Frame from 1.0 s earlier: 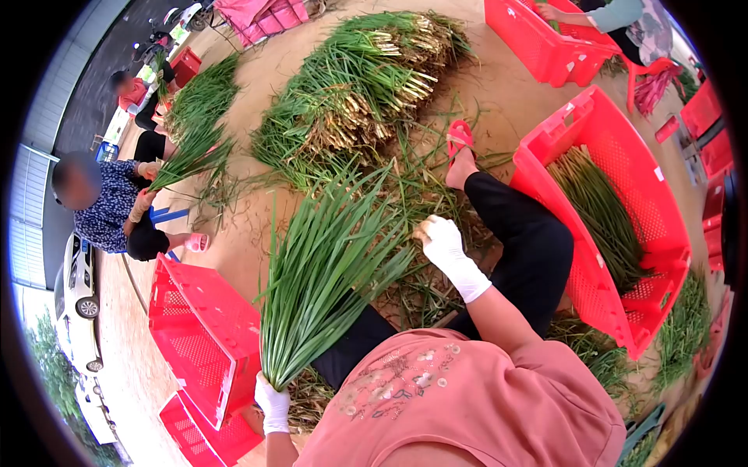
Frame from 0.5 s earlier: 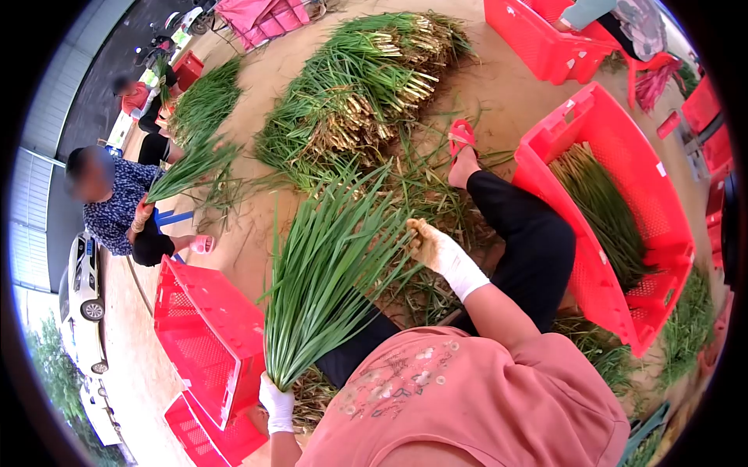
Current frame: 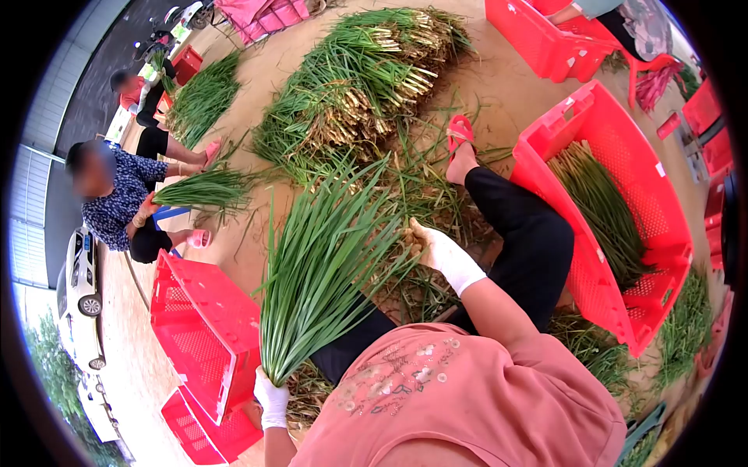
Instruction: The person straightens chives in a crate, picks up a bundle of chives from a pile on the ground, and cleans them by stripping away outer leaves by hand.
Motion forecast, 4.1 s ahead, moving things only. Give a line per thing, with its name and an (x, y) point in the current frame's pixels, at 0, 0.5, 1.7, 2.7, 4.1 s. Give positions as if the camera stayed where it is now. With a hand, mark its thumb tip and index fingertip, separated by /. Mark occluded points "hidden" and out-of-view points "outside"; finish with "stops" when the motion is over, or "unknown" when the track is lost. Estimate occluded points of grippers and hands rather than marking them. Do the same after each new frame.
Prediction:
bunch of green chives: (311, 286) (309, 287) (216, 279) (349, 150) (406, 181)
left hand: (279, 378)/(264, 367) (279, 381)/(265, 369) (232, 360)/(230, 330) (392, 210)/(373, 177) (405, 237)/(398, 217)
right hand: (414, 217)/(405, 232) (428, 233)/(423, 251) (379, 324)/(380, 316) (382, 246)/(381, 204) (446, 153)/(447, 138)

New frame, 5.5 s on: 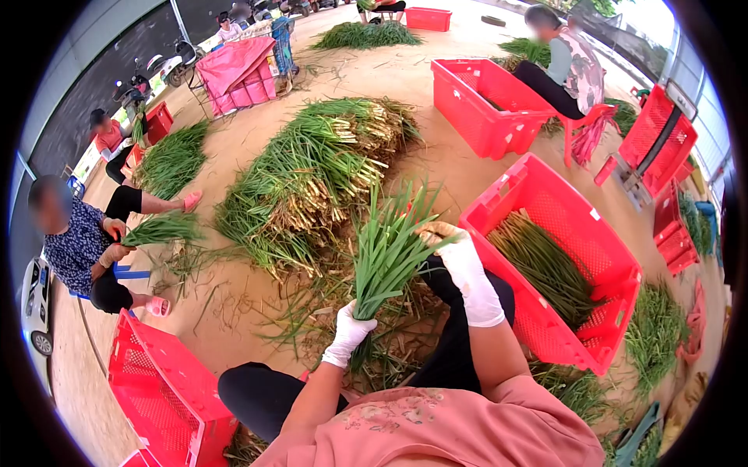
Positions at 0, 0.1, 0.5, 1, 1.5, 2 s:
bunch of green chives: (378, 269) (379, 270) (393, 267) (389, 264) (383, 273) (381, 290)
left hand: (375, 320)/(374, 305) (375, 321)/(373, 304) (376, 305)/(374, 289) (369, 303)/(365, 288) (362, 311)/(361, 300) (360, 310)/(358, 302)
right hand: (428, 235)/(422, 228) (432, 232)/(428, 232) (481, 237)/(481, 245) (449, 247)/(452, 232) (445, 242)/(447, 234) (431, 255)/(436, 245)

